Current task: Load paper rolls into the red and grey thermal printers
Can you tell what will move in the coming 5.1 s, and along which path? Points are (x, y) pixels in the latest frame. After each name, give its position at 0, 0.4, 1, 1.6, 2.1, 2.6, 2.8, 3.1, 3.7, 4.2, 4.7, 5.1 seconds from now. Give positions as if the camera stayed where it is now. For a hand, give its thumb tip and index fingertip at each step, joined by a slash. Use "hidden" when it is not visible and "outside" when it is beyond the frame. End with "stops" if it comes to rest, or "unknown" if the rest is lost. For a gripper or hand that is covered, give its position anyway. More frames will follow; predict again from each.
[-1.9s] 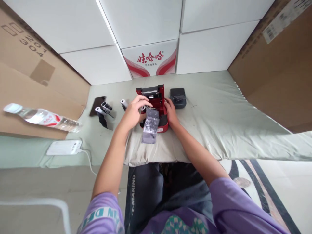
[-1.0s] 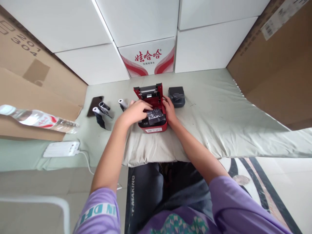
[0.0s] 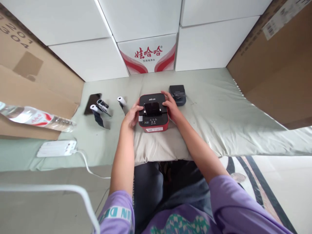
red and black thermal printer: (153, 112) (153, 113) (154, 113) (154, 113) (153, 113) (153, 112) (149, 96) stops
small grey thermal printer: (177, 95) (177, 95) (177, 95) (177, 95) (177, 95) (177, 95) (177, 95) (177, 95) (176, 94) (174, 106) (175, 113) (176, 113)
left hand: (144, 108)/(146, 98) (144, 108)/(146, 97) (144, 108)/(146, 97) (143, 108)/(145, 97) (144, 107)/(145, 95) (144, 115)/(146, 108) (141, 100)/(143, 93) (140, 95)/(141, 88) (147, 102)/(144, 99) (161, 109)/(162, 108) (165, 120)/(169, 114) (164, 119)/(168, 114)
right hand: (162, 101)/(160, 92) (162, 103)/(160, 91) (163, 104)/(162, 95) (170, 99)/(166, 98) (169, 101)/(166, 102) (158, 130)/(163, 108) (153, 110)/(157, 94) (150, 103)/(155, 89) (169, 102)/(185, 88) (168, 116)/(185, 98) (168, 123)/(185, 106) (169, 123)/(181, 108)

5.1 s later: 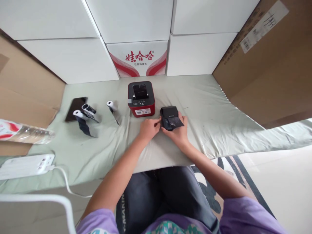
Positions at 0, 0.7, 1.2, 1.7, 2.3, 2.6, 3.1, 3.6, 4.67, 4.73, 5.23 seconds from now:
black paper roll with white core: hidden hidden hidden hidden (170, 114) (170, 114) (170, 114) (173, 112) (122, 97) (119, 96) (119, 100)
left hand: (158, 124)/(161, 119) (157, 121)/(160, 116) (158, 123)/(160, 121) (156, 120)/(160, 116) (159, 119)/(160, 109) (157, 118)/(157, 106) (158, 115)/(160, 108) (165, 115)/(165, 113) unknown

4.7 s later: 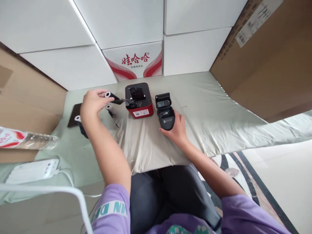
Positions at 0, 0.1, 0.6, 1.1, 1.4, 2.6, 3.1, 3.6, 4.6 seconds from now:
black paper roll with white core: (119, 100) (115, 99) (116, 104) (117, 108) stops
slim white paper roll with dark tail: (110, 109) (110, 109) (110, 109) (110, 109) (110, 109) (109, 111) hidden hidden (168, 101)
right hand: (161, 129)/(173, 110) (161, 129)/(173, 110) (161, 128)/(173, 110) (161, 128)/(173, 110) (161, 128)/(173, 110) (177, 102)/(176, 101) stops

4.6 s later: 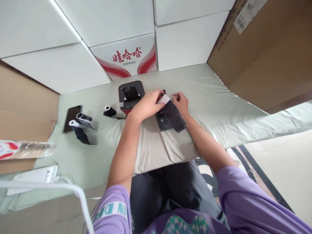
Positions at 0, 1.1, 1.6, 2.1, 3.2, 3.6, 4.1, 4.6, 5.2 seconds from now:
slim white paper roll with dark tail: (164, 99) (165, 105) (165, 109) (166, 110) hidden hidden hidden hidden hidden
left hand: (164, 104)/(165, 97) (164, 108)/(168, 98) (162, 110)/(165, 108) (165, 106)/(165, 108) (160, 113)/(161, 108) (159, 113)/(162, 107) (119, 89)/(121, 92) (126, 96)/(124, 98) (127, 104)/(121, 106)
right hand: (174, 98)/(173, 98) (174, 98)/(173, 97) (174, 98)/(173, 97) (173, 96)/(171, 95) (164, 109)/(160, 105) (165, 111)/(159, 104) (169, 97)/(168, 97) stops

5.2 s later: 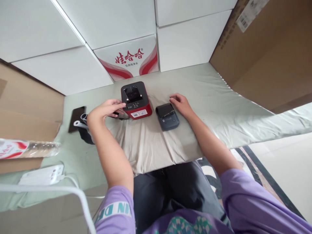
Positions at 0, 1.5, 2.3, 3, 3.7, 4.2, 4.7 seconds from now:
small grey thermal printer: (167, 117) (165, 115) (164, 94) stops
left hand: (129, 105)/(124, 106) (128, 105)/(122, 110) (128, 105)/(122, 109) (128, 105)/(121, 110) (129, 107)/(121, 109) (124, 95)/(124, 97) (131, 100)/(133, 101)
right hand: (170, 99)/(170, 98) (162, 126)/(173, 108) (159, 101)/(173, 86) (145, 110)/(146, 97) stops

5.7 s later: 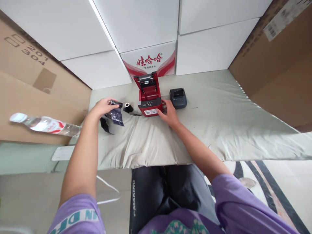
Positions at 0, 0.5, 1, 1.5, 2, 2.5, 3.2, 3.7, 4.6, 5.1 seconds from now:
thick white paper roll with dark tail: hidden hidden (99, 115) (99, 82) (148, 95) (148, 95) (149, 96) hidden hidden hidden
left hand: (121, 107)/(119, 103) (119, 106)/(114, 105) (103, 118)/(103, 114) (99, 84)/(97, 86) (151, 99)/(151, 93) (148, 93)/(149, 94) (143, 81)/(142, 75) (140, 95)/(146, 100) (141, 97)/(146, 100) (122, 100)/(124, 102)
right hand: (156, 110)/(160, 100) (156, 110)/(159, 100) (156, 110)/(159, 100) (156, 109)/(160, 100) (157, 110)/(160, 100) (157, 110)/(160, 100) (157, 110)/(160, 100) (156, 110)/(160, 101) (156, 110)/(160, 101) (176, 98)/(174, 102)

